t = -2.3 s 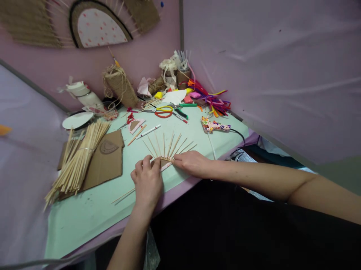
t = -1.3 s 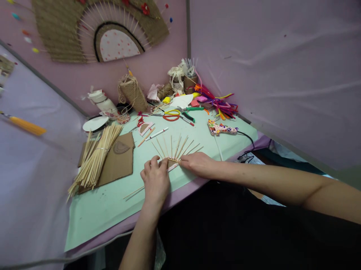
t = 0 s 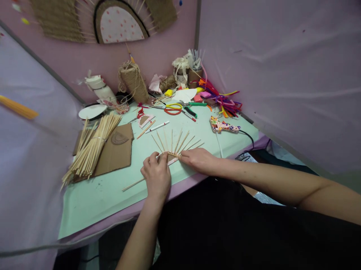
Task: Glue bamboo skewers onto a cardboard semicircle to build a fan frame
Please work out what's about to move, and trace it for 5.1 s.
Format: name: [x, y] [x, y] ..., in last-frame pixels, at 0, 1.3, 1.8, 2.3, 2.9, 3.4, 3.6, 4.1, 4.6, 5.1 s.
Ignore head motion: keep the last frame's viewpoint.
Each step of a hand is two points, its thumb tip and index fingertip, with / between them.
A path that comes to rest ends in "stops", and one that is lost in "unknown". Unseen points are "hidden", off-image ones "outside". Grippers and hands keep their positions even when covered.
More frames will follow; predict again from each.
left hand: [163, 163]/[166, 153] [155, 166]/[155, 162] [165, 162]/[171, 159] stops

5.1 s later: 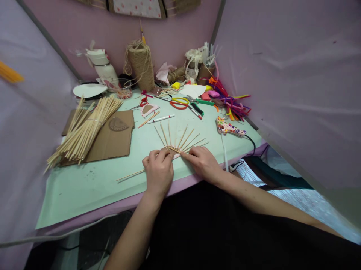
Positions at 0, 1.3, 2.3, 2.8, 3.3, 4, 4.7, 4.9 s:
cardboard semicircle fan frame with skewers: [170, 153] [168, 155] [168, 155] [168, 156] [168, 154] [168, 153] [164, 133] [169, 105]
short bamboo stick: [175, 150] [173, 160] [239, 93] hidden hidden [190, 107] hidden hidden
left hand: [170, 157]/[175, 154] [168, 171]/[171, 162] [168, 172]/[171, 163] [167, 172]/[171, 164] [169, 163]/[162, 152] [167, 158]/[162, 152] [162, 138]/[158, 134] [170, 113]/[164, 105]
right hand: [188, 157]/[180, 153] [187, 164]/[179, 163] [248, 69]/[248, 66] unknown

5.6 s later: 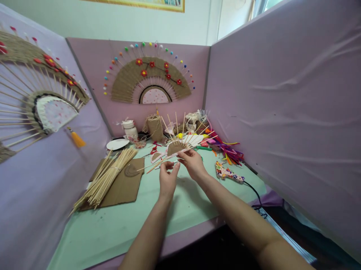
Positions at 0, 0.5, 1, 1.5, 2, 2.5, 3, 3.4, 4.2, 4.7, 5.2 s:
cardboard semicircle fan frame with skewers: [177, 149] [171, 160] [172, 163] [175, 165] stops
left hand: [178, 163]/[173, 164] [171, 157]/[173, 156] [175, 161]/[171, 159] [184, 165]/[180, 162] [183, 164]/[179, 162] [186, 166]/[181, 162] [187, 166]/[182, 162] [186, 166]/[182, 162] [185, 165]/[181, 162] [183, 164]/[183, 159] [187, 167]/[184, 163]
right hand: [179, 152]/[181, 152] [176, 160]/[178, 160] [184, 158]/[184, 157] [185, 160]/[185, 159] [190, 162]/[190, 160] [188, 161]/[190, 162] [189, 161]/[191, 162] stops

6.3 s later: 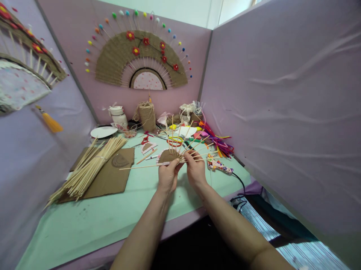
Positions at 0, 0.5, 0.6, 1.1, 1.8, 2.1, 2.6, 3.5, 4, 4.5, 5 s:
cardboard semicircle fan frame with skewers: [170, 156] [170, 155] [170, 154] [169, 154] [170, 156] [169, 156] [169, 158] [160, 157] [151, 155] [150, 153] [109, 149]
left hand: [181, 158]/[177, 156] [179, 157]/[174, 152] [178, 157]/[174, 152] [180, 158]/[177, 155] [182, 158]/[178, 156] [181, 157]/[176, 153] [180, 156]/[175, 151] [151, 150]/[160, 151] [145, 149]/[152, 150] [147, 148]/[149, 149] [94, 150]/[106, 146]
right hand: [185, 153]/[187, 154] [187, 151]/[188, 152] [188, 152]/[188, 151] [185, 155]/[186, 153] [185, 154]/[186, 153] [184, 155]/[185, 154] [185, 152]/[186, 152] [178, 162]/[178, 157] [178, 170]/[175, 171] [203, 153]/[201, 155] [197, 127]/[200, 125]

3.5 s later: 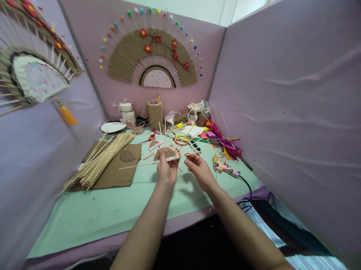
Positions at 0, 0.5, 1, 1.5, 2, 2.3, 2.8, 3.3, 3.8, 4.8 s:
cardboard semicircle fan frame with skewers: [167, 154] [158, 152] [158, 149] [120, 143] [140, 148] [143, 148] [149, 150] [154, 152] stops
left hand: [158, 147]/[167, 148] [153, 145]/[159, 147] [154, 144]/[157, 145] [105, 143]/[117, 140] [137, 146]/[142, 144] [141, 145]/[144, 146] [154, 148]/[152, 147] [161, 150]/[157, 146] [165, 151]/[161, 147] [166, 152]/[163, 150]
right hand: [185, 160]/[184, 156] [183, 169]/[181, 169] [210, 154]/[208, 155] [204, 127]/[208, 125] [174, 131]/[176, 129] [173, 129]/[175, 127] [182, 151]/[183, 151] [167, 148]/[170, 146] [170, 147]/[173, 147] [180, 159]/[179, 159]

